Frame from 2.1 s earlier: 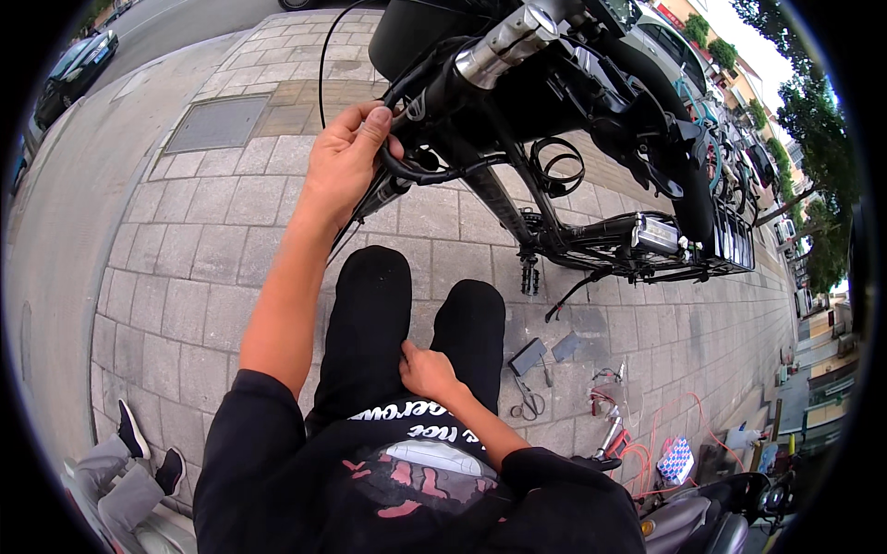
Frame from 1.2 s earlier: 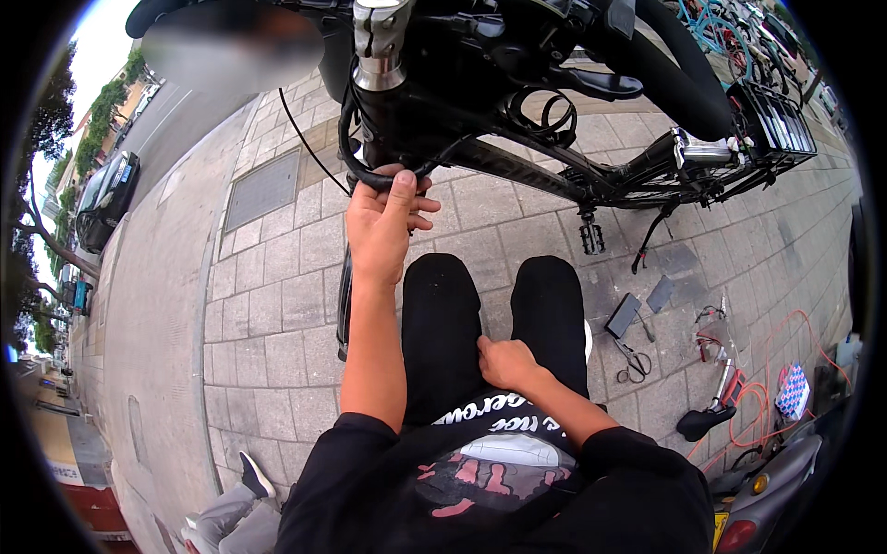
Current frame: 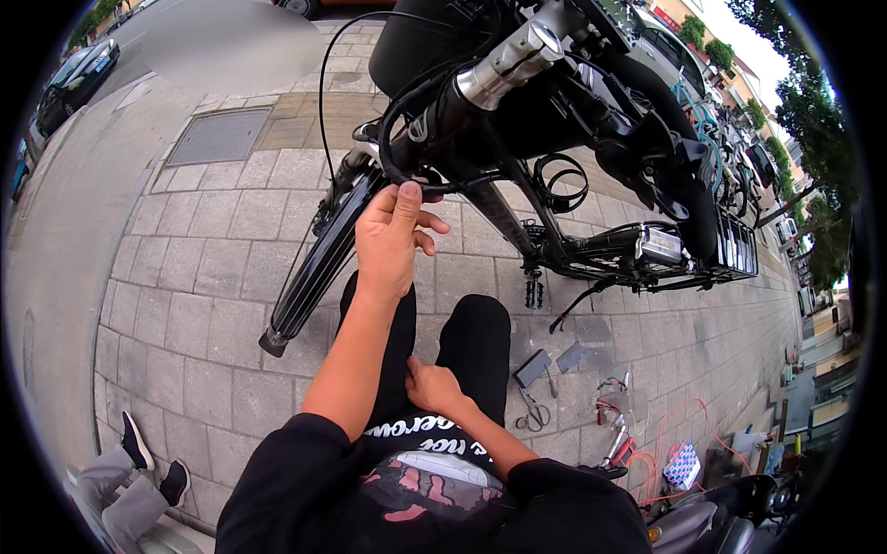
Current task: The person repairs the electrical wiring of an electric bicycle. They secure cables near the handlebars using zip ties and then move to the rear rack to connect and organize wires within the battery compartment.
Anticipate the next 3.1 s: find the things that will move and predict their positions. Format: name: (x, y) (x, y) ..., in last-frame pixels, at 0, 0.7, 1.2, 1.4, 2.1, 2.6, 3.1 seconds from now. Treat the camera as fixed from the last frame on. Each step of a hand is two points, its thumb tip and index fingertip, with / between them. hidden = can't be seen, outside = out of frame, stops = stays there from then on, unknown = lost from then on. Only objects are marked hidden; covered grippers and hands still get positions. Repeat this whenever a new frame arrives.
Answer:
black wrapped cable loom: (399, 177) (399, 173) (409, 175) (415, 172) stops
left hand: (409, 182)/(427, 188) (409, 177)/(433, 174) (452, 177)/(453, 170) (452, 167)/(452, 167) (442, 251)/(441, 249) (437, 254)/(434, 252) (457, 273)/(452, 269)
right hand: (409, 376)/(414, 370) (409, 379)/(415, 371) (416, 371)/(418, 367) (452, 352)/(453, 347) (488, 390)/(482, 400) stops

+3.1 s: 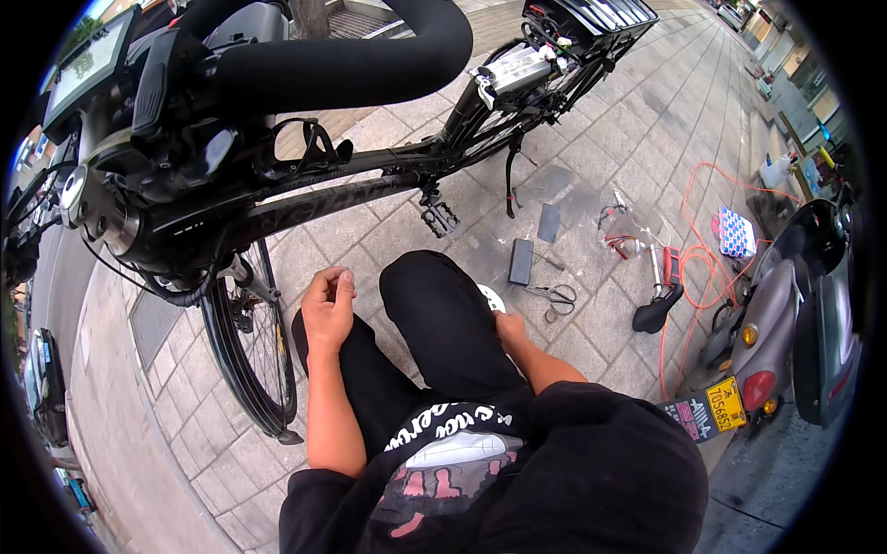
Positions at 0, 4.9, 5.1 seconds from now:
right hand: (495, 311)/(496, 318) (436, 259)/(432, 249) (435, 254)/(433, 248)

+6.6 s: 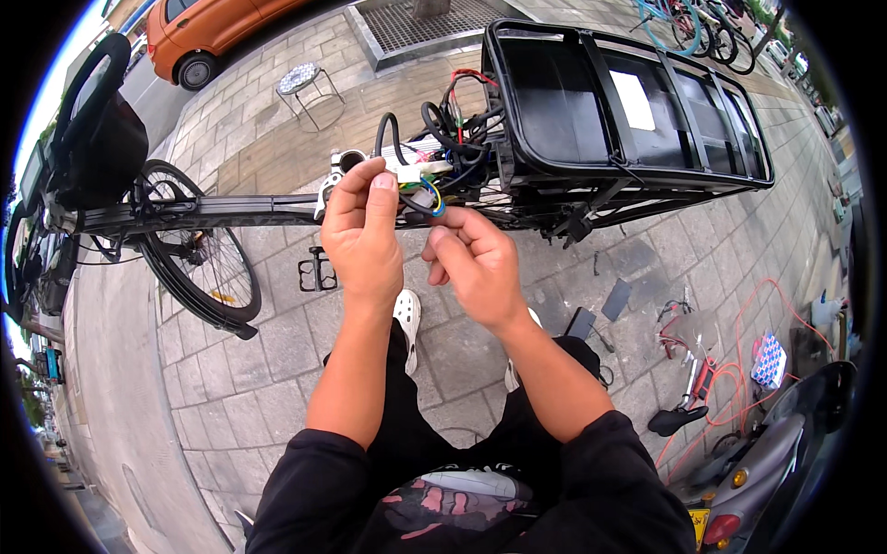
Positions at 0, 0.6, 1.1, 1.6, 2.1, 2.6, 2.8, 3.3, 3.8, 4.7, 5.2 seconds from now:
bundle of wires with white connectors: (420, 176) (421, 182) (428, 168) (430, 175) (447, 178) (440, 164) (439, 163) (438, 155) (446, 168) (436, 172) (430, 174)
red power wire: (463, 75) (463, 75) (463, 75) (463, 75) (459, 98) (466, 89) (465, 89) (458, 93) (452, 103) (474, 90) (470, 90)
left hand: (384, 175)/(381, 161) (385, 191)/(386, 172) (401, 104)/(401, 73) (424, 117)/(439, 95) (450, 124)/(441, 94) (442, 120)/(425, 99) (441, 121)/(425, 100) (445, 124)/(431, 99) (456, 118)/(444, 113) (448, 108)/(464, 124) (442, 110)/(460, 124)
right hand: (438, 233)/(427, 223) (442, 219)/(430, 217) (429, 213)/(421, 214) (442, 231)/(444, 226) (454, 70)/(446, 63) (466, 89)/(461, 89) (465, 81)/(457, 82) (456, 76)/(457, 77) (454, 75)/(453, 78) (484, 186)/(468, 137) (480, 200)/(460, 138)

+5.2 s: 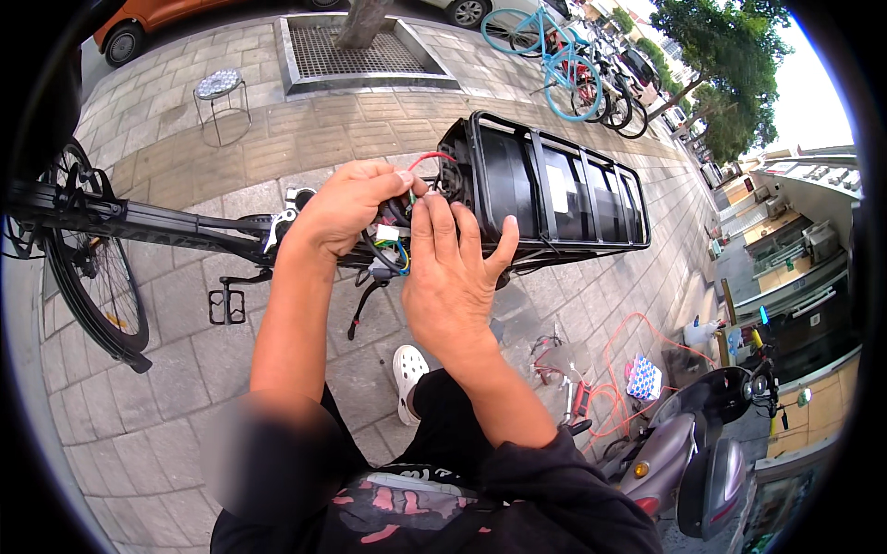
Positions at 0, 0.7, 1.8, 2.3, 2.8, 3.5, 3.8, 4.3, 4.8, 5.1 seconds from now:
bundle of wires with white connectors: (396, 233) (393, 239) (399, 233) (401, 235) (401, 233) (404, 234) (403, 242) (418, 235) (412, 237) (406, 243)
red power wire: (424, 157) (421, 154) (428, 155) (436, 156) (444, 153) (446, 153) (449, 156) (444, 150) (428, 150) (420, 148)
left hand: (408, 175)/(420, 190) (415, 178)/(406, 194) (414, 173)/(418, 185) (420, 169)/(420, 184) (432, 166)/(421, 191) (434, 165)/(433, 185) (435, 171)/(437, 191) (428, 188)/(434, 184) (425, 202)/(421, 198) (415, 198)/(407, 195)
right hand: (430, 258)/(427, 206) (421, 259)/(428, 210) (424, 203)/(434, 182) (417, 207)/(436, 207) (420, 204)/(434, 206) (427, 202)/(436, 204) (425, 200)/(436, 203) (449, 299)/(446, 278) (470, 331)/(470, 322) (466, 335)/(466, 326)

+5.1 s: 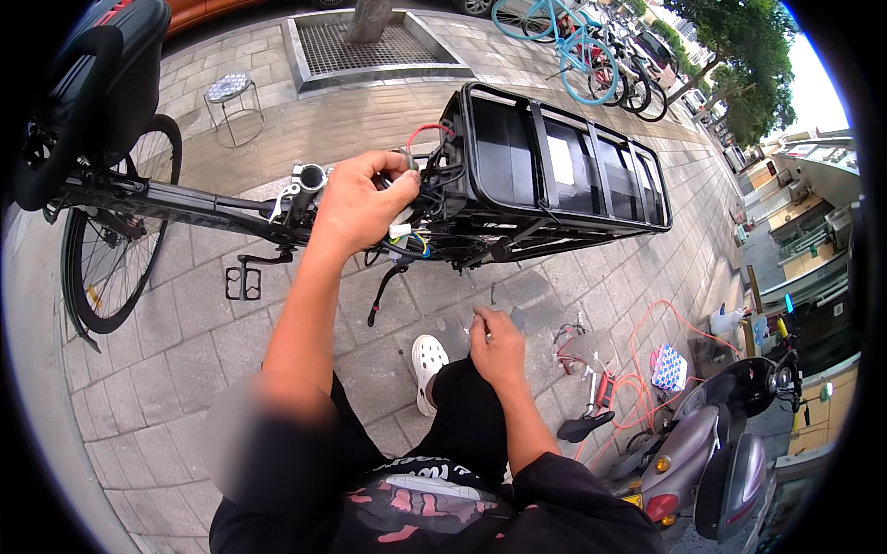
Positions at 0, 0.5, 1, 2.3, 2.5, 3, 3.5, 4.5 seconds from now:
bundle of wires with white connectors: (409, 224) (398, 227) (395, 219) (398, 210) (390, 209) (396, 203) (406, 199) (384, 144)
left hand: (414, 178)/(408, 176) (403, 179)/(409, 175) (398, 179)/(410, 161) (389, 168)/(407, 157) (386, 162)/(398, 148) (402, 267)/(356, 143) (432, 217)/(410, 173) (404, 162)/(396, 182)

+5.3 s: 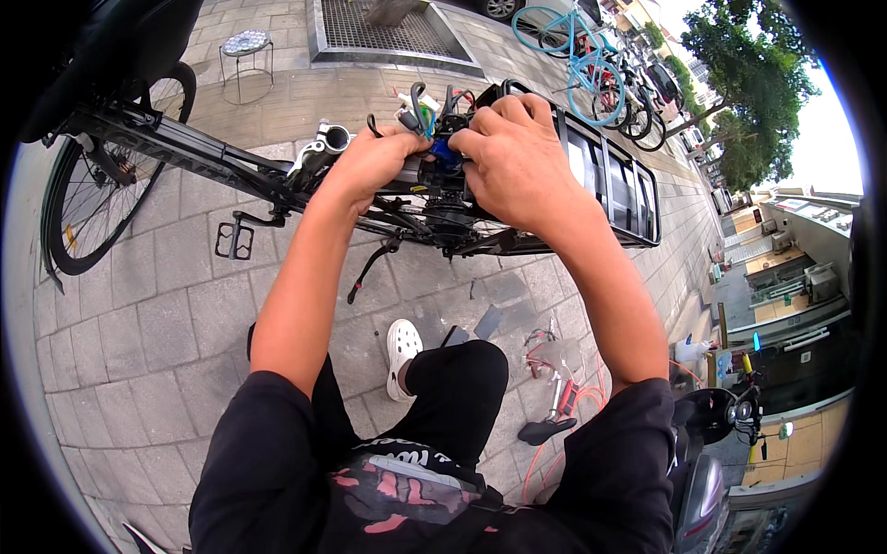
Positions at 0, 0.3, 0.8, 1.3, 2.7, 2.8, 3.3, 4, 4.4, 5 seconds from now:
bundle of wires with white connectors: (425, 116) (430, 112) (439, 98) (448, 100) (447, 110) (446, 110) (448, 120) (457, 135) (471, 142) (453, 140)
left hand: (427, 140)/(432, 147) (429, 138)/(432, 150) (442, 160)/(440, 146) (466, 150)/(442, 148) (457, 158)/(447, 152) (457, 158)/(446, 154) (462, 156)/(448, 146) (451, 169)/(450, 163) (455, 179)/(459, 166) (440, 171)/(442, 156)
right hand: (478, 159)/(469, 149) (466, 167)/(464, 158) (470, 99)/(487, 101) (480, 112)/(488, 108) (485, 119)/(494, 120) (485, 116)/(495, 117) (491, 144)/(500, 134) (489, 156)/(500, 134) (486, 103)/(495, 104) (511, 303)/(518, 284)

